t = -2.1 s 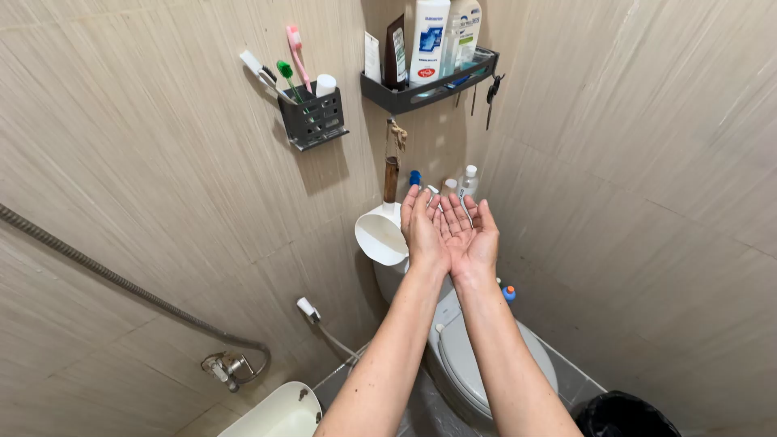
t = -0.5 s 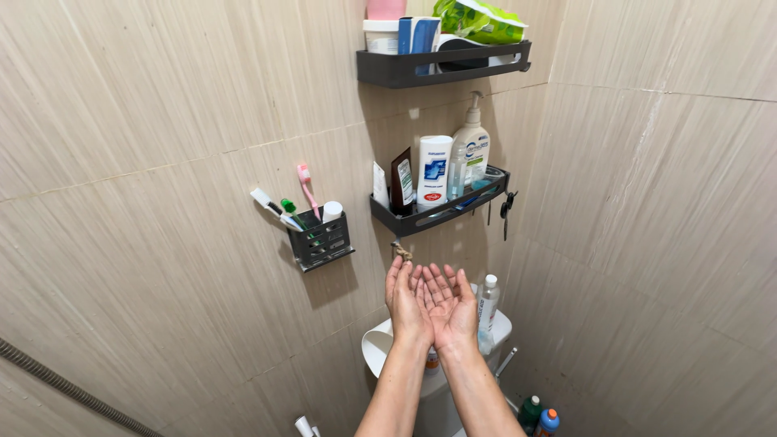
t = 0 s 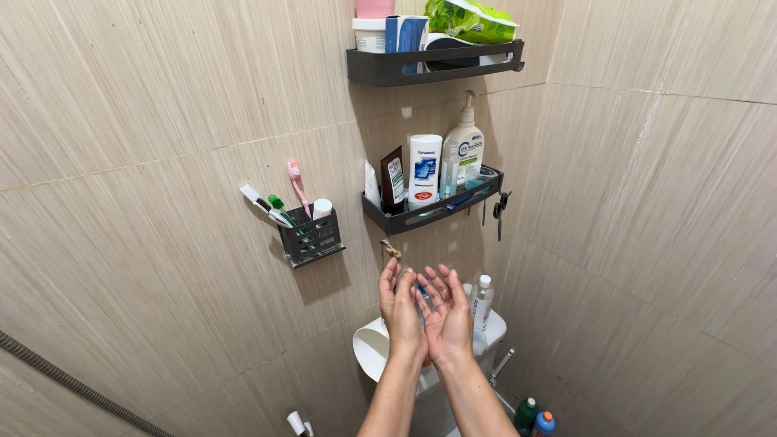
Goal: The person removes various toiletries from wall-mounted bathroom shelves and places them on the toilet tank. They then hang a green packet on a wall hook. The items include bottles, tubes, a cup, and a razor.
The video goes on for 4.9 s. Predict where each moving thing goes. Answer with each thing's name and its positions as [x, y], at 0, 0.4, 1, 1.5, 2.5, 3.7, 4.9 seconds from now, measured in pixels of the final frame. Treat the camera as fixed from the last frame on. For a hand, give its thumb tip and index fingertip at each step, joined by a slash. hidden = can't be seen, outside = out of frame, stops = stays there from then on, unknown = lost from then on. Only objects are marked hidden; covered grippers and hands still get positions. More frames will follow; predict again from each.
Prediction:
white water dipper with wooden handle: [373, 344] [373, 344] [373, 344] [373, 344] [373, 344] [391, 358] [386, 365]
left hand: [407, 273]/[396, 260] [430, 278]/[403, 257] [339, 323]/[317, 293] [354, 352]/[368, 338] [343, 347]/[357, 312] [390, 269]/[381, 249] [385, 244]/[390, 240]
right hand: [456, 275]/[440, 268] [450, 279]/[436, 262] [525, 306]/[516, 288] [485, 355]/[463, 320] [438, 339]/[427, 299] [393, 299]/[401, 291] [391, 291]/[396, 283]

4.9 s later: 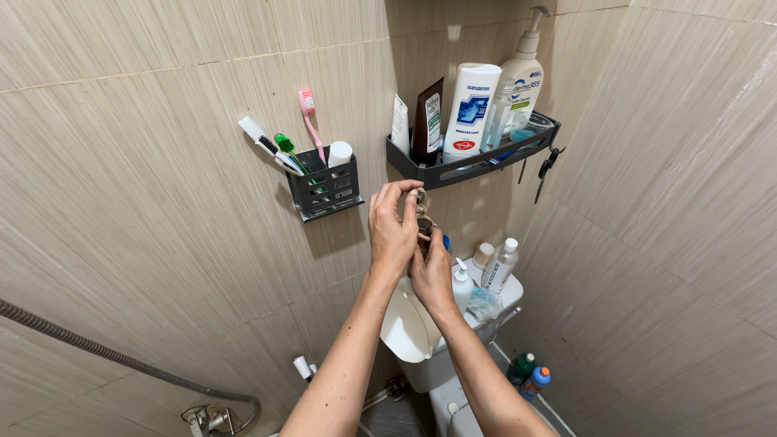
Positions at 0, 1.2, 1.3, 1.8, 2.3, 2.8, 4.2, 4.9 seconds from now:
white water dipper with wooden handle: [408, 316] [358, 368] [349, 373] [275, 433] outside outside outside outside
left hand: [413, 192]/[419, 187] [354, 254]/[351, 237] [346, 260]/[340, 242] [252, 303]/[246, 284] [112, 351]/[111, 328] outside outside outside
right hand: [415, 243]/[420, 233] [355, 312]/[362, 302] [345, 318]/[354, 302] [266, 324]/[259, 307] [145, 353]/[139, 358] outside outside outside

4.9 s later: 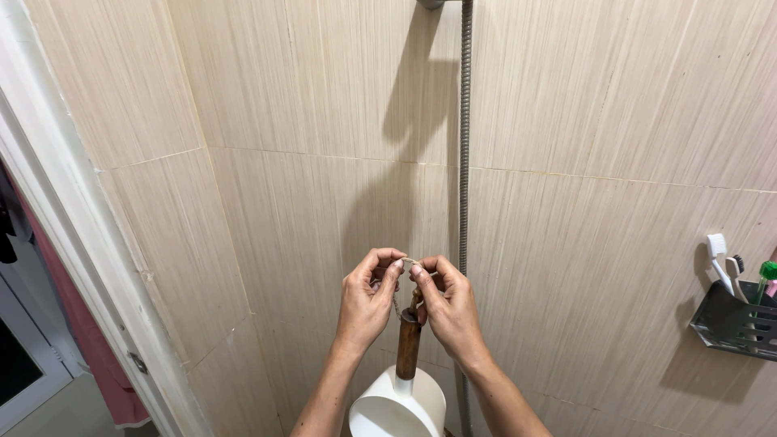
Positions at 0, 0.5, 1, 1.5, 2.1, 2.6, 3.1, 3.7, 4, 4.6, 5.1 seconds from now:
white water dipper with wooden handle: [399, 401] [451, 389] [529, 376] [583, 424] outside outside outside outside outside [422, 435] outside
left hand: [400, 263]/[403, 259] [440, 249]/[444, 245] [497, 255]/[499, 251] [528, 293]/[527, 288] outside/[457, 435] outside outside [435, 428]/[433, 426] [422, 411]/[422, 408] [416, 387]/[415, 385] [410, 391]/[412, 391]
right hand: [416, 267]/[411, 276] [458, 250]/[450, 257] [515, 257]/[506, 264] [537, 297]/[527, 303] outside outside outside [442, 435]/outside [430, 415]/[428, 419] [425, 392]/[423, 397] [424, 393]/[421, 398]

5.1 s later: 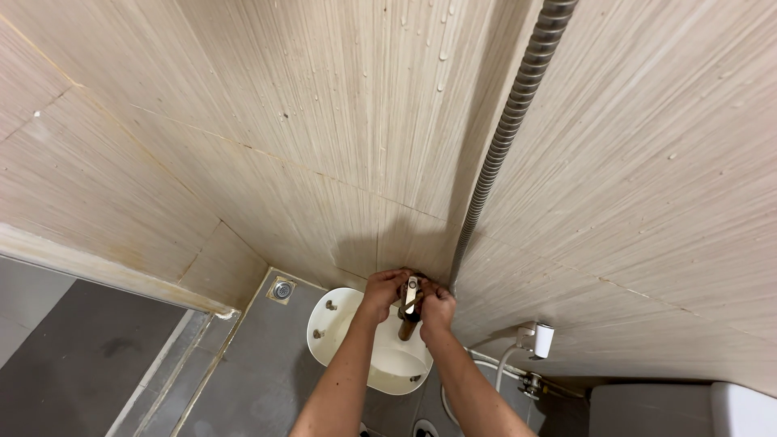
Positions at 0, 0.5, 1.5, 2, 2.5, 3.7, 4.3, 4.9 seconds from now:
white water dipper with wooden handle: [398, 342] [402, 336] [403, 324] [401, 317] [403, 323] [418, 351] stops
left hand: [406, 274]/[410, 273] [402, 281]/[405, 278] [405, 285]/[407, 275] [399, 287]/[398, 271] [397, 296]/[397, 273] outside/[479, 421] outside unknown
right hand: [425, 281]/[420, 285] [421, 290]/[421, 288] [426, 296]/[425, 287] [417, 296]/[418, 285] [413, 290]/[413, 285] outside outside unknown

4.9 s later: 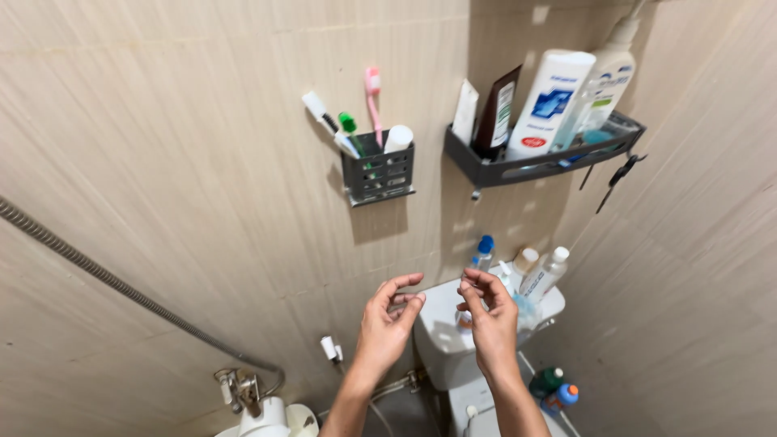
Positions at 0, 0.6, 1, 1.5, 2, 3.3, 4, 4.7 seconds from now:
white Lifebuoy bottle with blue label: [549, 106] [549, 106] [549, 106] [549, 106] [549, 106] [534, 108] [650, 86] [568, 249]
left hand: [420, 299]/[420, 279] [479, 284]/[472, 264] [478, 252]/[463, 231] [481, 218]/[460, 184] [508, 209]/[490, 162] [487, 188]/[472, 156] [486, 199]/[474, 169] [561, 292]/[543, 233]
right hand: [465, 287]/[466, 276] [539, 277]/[533, 263] [530, 266]/[526, 252] [513, 240]/[515, 226] [517, 217]/[524, 198] [532, 121]/[570, 86] [597, 109]/[644, 84] [555, 270]/[560, 234]

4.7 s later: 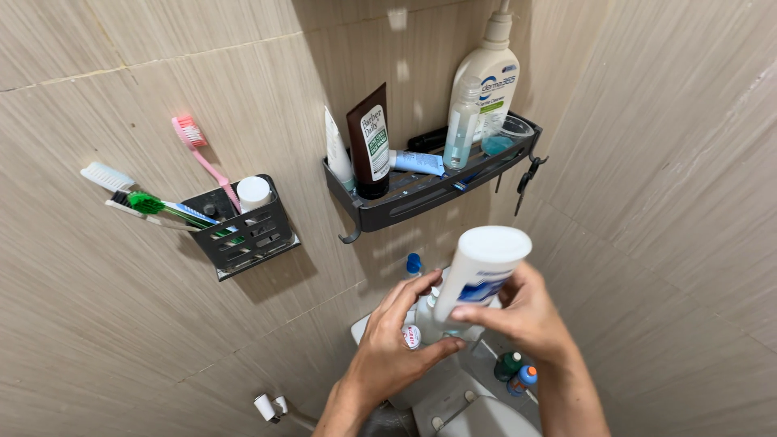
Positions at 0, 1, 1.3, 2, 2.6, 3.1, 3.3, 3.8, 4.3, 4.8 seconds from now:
white Lifebuoy bottle with blue label: [478, 279] [365, 322] [373, 338] [375, 331] [380, 324] stops
brown Barber Daily face wash tube: [370, 142] [370, 142] [370, 142] [370, 142] [370, 142] [370, 142] [370, 142] [370, 142] [374, 135] [480, 224]
left hand: [462, 347]/[438, 274] [380, 342]/[366, 317] [384, 351]/[371, 329] [386, 341]/[373, 324] [390, 339]/[377, 323] [380, 350]/[356, 314] [378, 327]/[367, 304] [356, 288]/[349, 267] [343, 297]/[336, 276] [369, 311]/[361, 288]
right hand: [459, 314]/[465, 265] [417, 325]/[421, 290] [423, 344]/[425, 326] [419, 389]/[421, 373] [423, 386]/[425, 370] [426, 368]/[426, 350] [427, 339]/[427, 320] [367, 171]/[429, 97] [347, 154]/[398, 69] [455, 268]/[496, 177]

